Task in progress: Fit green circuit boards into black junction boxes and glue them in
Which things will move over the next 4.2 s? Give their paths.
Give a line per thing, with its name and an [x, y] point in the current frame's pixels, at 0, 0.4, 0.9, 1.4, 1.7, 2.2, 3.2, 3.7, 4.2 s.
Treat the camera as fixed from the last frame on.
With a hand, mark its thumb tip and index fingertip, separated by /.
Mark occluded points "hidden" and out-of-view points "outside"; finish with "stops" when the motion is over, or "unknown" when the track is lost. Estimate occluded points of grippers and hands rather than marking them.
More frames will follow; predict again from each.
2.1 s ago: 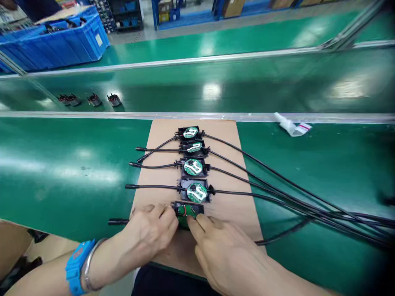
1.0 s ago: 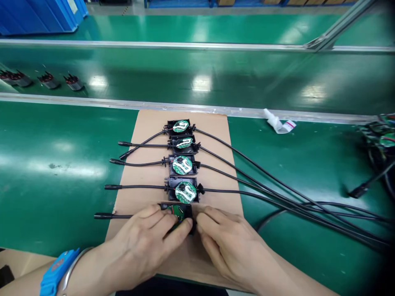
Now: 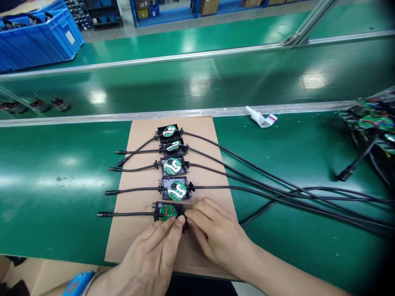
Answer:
black junction box with circuit board and cables: [170, 215] [169, 217] [168, 215] [172, 234] stops
left hand: [161, 247]/[183, 224] [141, 222]/[152, 208] [145, 218]/[152, 220] [151, 191]/[154, 195] [155, 195]/[161, 198] [159, 191]/[164, 196] [156, 212]/[170, 191] [169, 207]/[177, 207] [170, 208]/[184, 202]
right hand: [192, 218]/[185, 223] [193, 224]/[180, 219] [153, 245]/[155, 240] [211, 194]/[201, 190] [211, 206]/[201, 212] [191, 205]/[180, 199] [191, 208]/[181, 200] [196, 200]/[204, 213] [200, 194]/[203, 205]

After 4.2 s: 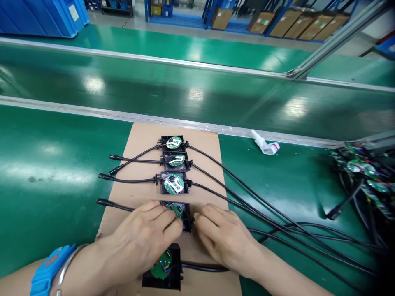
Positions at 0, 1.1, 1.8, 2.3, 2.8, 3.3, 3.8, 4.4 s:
black junction box with circuit board and cables: [175, 215] [174, 215] [173, 214] [174, 215] [176, 225] stops
left hand: [165, 233]/[180, 227] [162, 231]/[175, 231] [158, 233]/[187, 217] [165, 240]/[190, 222] [160, 228]/[182, 208] [152, 185]/[157, 188] [156, 182]/[155, 187] [154, 180]/[159, 187]
right hand: [200, 221]/[201, 233] [200, 219]/[193, 228] [201, 219]/[203, 236] [201, 221]/[195, 222] [205, 210]/[198, 215] [213, 200]/[200, 195] [193, 192]/[177, 189] [184, 191]/[176, 187]

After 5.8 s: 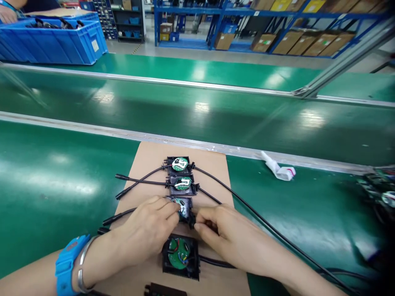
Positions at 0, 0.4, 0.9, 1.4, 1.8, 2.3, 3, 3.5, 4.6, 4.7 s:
black junction box with circuit board and cables: [181, 209] [182, 210] [184, 210] [181, 210] [179, 222] [179, 228] stops
left hand: [170, 225]/[177, 225] [168, 224]/[179, 224] [175, 226]/[183, 221] [165, 226]/[190, 213] [168, 227]/[191, 218] [161, 186]/[167, 188] [167, 182]/[170, 185] [161, 186]/[164, 189] [169, 198]/[178, 199] [168, 198]/[177, 200]
right hand: [199, 225]/[209, 240] [201, 214]/[205, 227] [199, 216]/[196, 226] [202, 210]/[194, 214] [207, 214]/[200, 219] [224, 208]/[210, 208] [193, 192]/[190, 197] [191, 193]/[189, 195] [199, 192]/[197, 198] [200, 190]/[200, 201]

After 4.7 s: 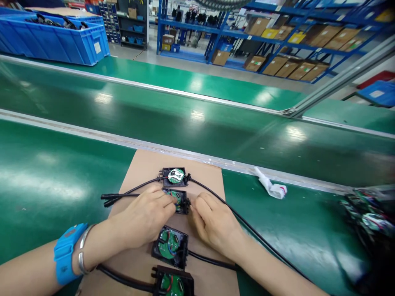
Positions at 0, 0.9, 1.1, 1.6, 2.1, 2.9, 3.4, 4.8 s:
black junction box with circuit board and cables: [175, 201] [176, 201] [175, 202] [175, 202] [176, 201] [177, 202] [170, 212] [170, 212]
left hand: [162, 213]/[171, 215] [167, 214]/[174, 215] [167, 218]/[182, 207] [164, 218]/[185, 207] [164, 217]/[192, 204] [169, 221]/[195, 197] [154, 175]/[154, 178] [156, 177]/[157, 181]
right hand: [195, 205]/[195, 218] [193, 205]/[195, 215] [194, 210]/[189, 219] [195, 207]/[187, 205] [197, 207]/[190, 210] [195, 207]/[189, 208] [200, 181]/[192, 171] [183, 188]/[178, 192]

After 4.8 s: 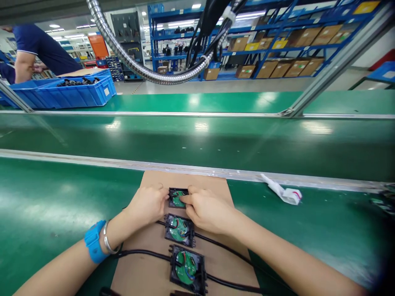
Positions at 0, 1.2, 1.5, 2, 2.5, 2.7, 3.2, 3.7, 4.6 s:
black junction box with circuit board and cables: [178, 197] [177, 200] [177, 198] [178, 199] [180, 201] [181, 202] [180, 201] [178, 200] [171, 202]
left hand: [164, 195]/[165, 199] [158, 201]/[163, 197] [159, 201]/[158, 206] [162, 211]/[172, 194] [177, 208]/[181, 209] [174, 209]/[180, 207] [173, 212]/[183, 208] [169, 219]/[187, 201] [161, 199]/[162, 202]
right hand: [189, 204]/[187, 209] [189, 207]/[186, 209] [190, 207]/[186, 208] [189, 205]/[185, 209] [200, 210]/[197, 209] [195, 205]/[194, 208] [195, 206]/[191, 209] [195, 201]/[188, 199] [162, 215]/[166, 210]

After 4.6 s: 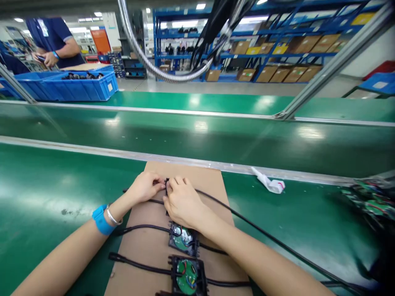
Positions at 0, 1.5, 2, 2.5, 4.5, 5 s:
black junction box with circuit board and cables: hidden [175, 232] [163, 143] hidden hidden hidden
black junction box with circuit board and cables: [183, 238] [167, 205] [157, 136] hidden hidden hidden
black junction box with circuit board and cables: hidden [185, 193] [166, 129] hidden hidden hidden
black junction box with circuit board and cables: [172, 187] [172, 185] [154, 125] hidden hidden hidden
left hand: [163, 184]/[164, 186] [139, 190]/[142, 191] [142, 133]/[140, 127] outside outside outside
right hand: [164, 195]/[168, 192] [298, 247]/[272, 233] [272, 125]/[270, 119] [102, 229]/[93, 210] unknown

